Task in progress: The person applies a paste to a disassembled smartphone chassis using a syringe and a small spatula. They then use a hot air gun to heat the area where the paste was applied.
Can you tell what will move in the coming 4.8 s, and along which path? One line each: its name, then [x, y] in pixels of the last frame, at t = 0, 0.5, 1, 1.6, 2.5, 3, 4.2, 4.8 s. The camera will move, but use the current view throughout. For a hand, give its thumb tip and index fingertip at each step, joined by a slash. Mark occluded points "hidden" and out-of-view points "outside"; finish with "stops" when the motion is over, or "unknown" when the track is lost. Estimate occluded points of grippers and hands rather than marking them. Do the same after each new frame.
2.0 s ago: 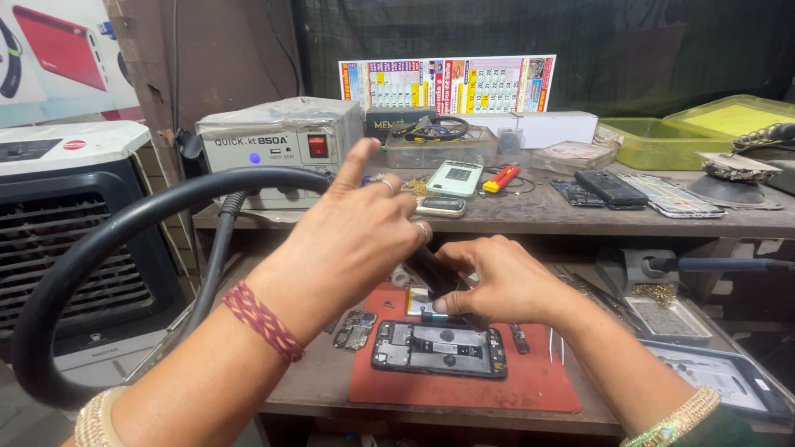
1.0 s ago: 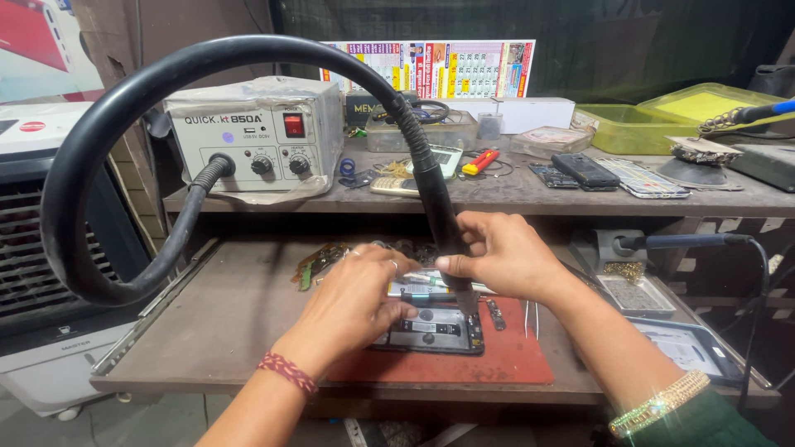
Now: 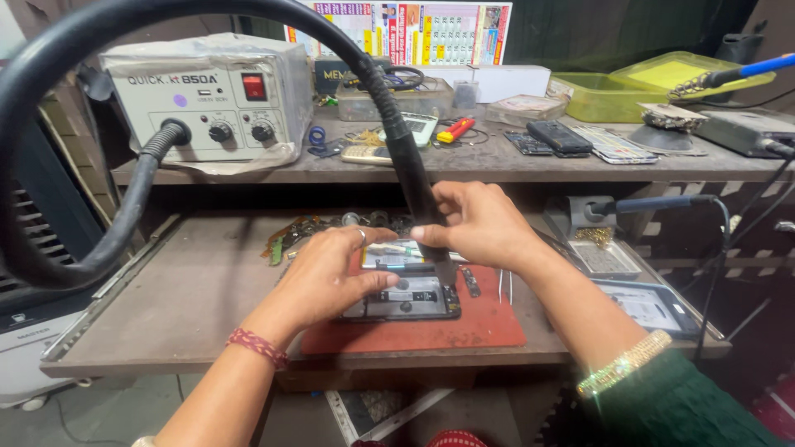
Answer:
black hot air gun with hose: [415, 184] [392, 205] [365, 214] [351, 236] [372, 232] [376, 233] stops
left hand: [394, 281]/[392, 237] [381, 204]/[397, 161] [358, 219]/[384, 197] [336, 237]/[369, 224] [369, 226]/[392, 226] [368, 228]/[392, 226] [366, 241]/[387, 232] [361, 237]/[393, 233]
right hand: [417, 237]/[426, 213] [395, 242]/[396, 209] [391, 249]/[387, 200] [470, 253]/[461, 249] [471, 255]/[465, 250] [468, 256]/[463, 251] [476, 259]/[468, 254] [475, 256]/[465, 253]

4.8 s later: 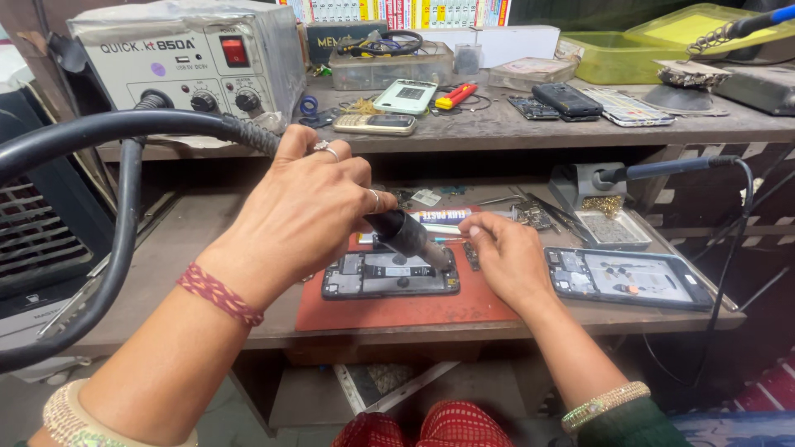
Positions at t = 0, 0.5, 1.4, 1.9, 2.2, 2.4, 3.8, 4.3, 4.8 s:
black hot air gun with hose: [368, 212] [364, 213] [356, 221] [362, 221] [364, 227] [362, 229] [348, 230] stops
left hand: [351, 211]/[385, 206] [362, 239]/[383, 208] [355, 239]/[378, 212] [360, 239]/[381, 212] [358, 245]/[387, 217] [355, 244]/[385, 219] [339, 248]/[375, 220] [337, 240]/[374, 223] [340, 240]/[370, 223]

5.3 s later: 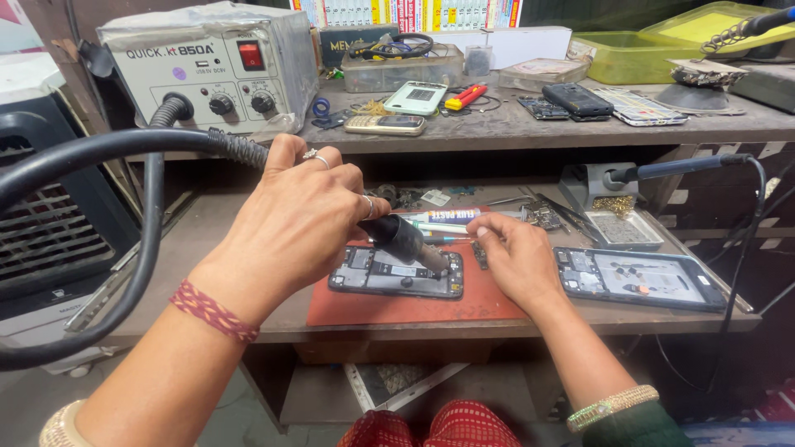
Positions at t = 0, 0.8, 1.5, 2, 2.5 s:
black hot air gun with hose: [361, 219] [298, 155] [218, 85] [71, 30] [23, 15]
left hand: [362, 234]/[382, 211] [272, 162]/[320, 133] [169, 96]/[219, 44] [9, 41]/outside outside
right hand: [481, 230]/[472, 226] [455, 126]/[454, 118] [288, 110]/[257, 61] [188, 44]/outside [128, 25]/outside

